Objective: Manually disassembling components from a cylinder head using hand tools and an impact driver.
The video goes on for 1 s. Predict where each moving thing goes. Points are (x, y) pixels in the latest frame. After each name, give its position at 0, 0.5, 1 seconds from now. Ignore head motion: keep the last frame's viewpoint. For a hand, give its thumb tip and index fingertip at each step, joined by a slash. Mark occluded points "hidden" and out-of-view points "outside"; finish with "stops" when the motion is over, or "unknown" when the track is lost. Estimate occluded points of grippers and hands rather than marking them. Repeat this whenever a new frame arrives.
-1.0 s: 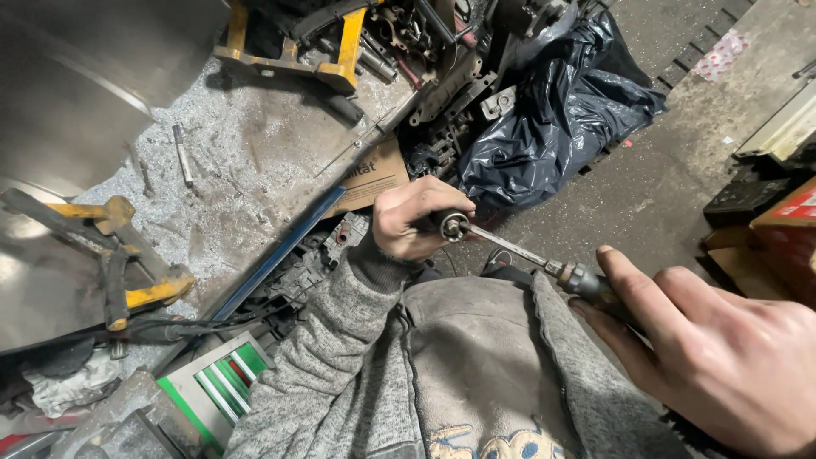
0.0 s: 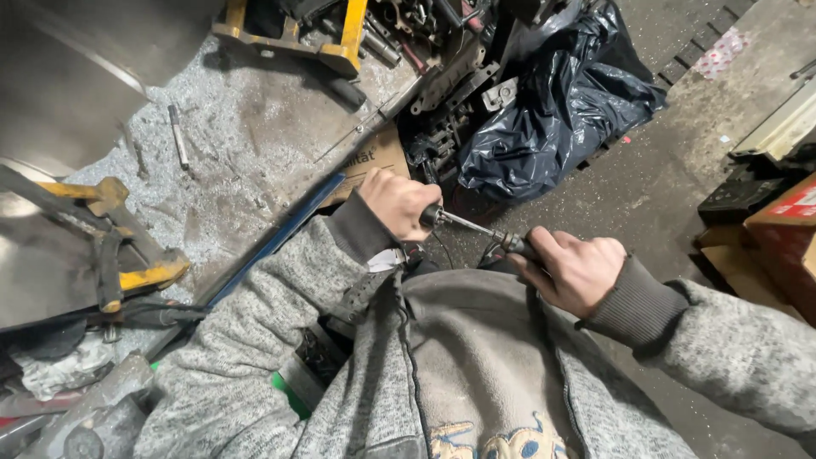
dark cylindrical metal socket tool: (431, 217) (427, 221) (437, 253)
left hand: (428, 227)/(421, 212) (446, 234)/(438, 226) (449, 268)/(437, 264)
right hand: (517, 264)/(543, 251) (539, 245)/(541, 218) (555, 252)/(549, 220)

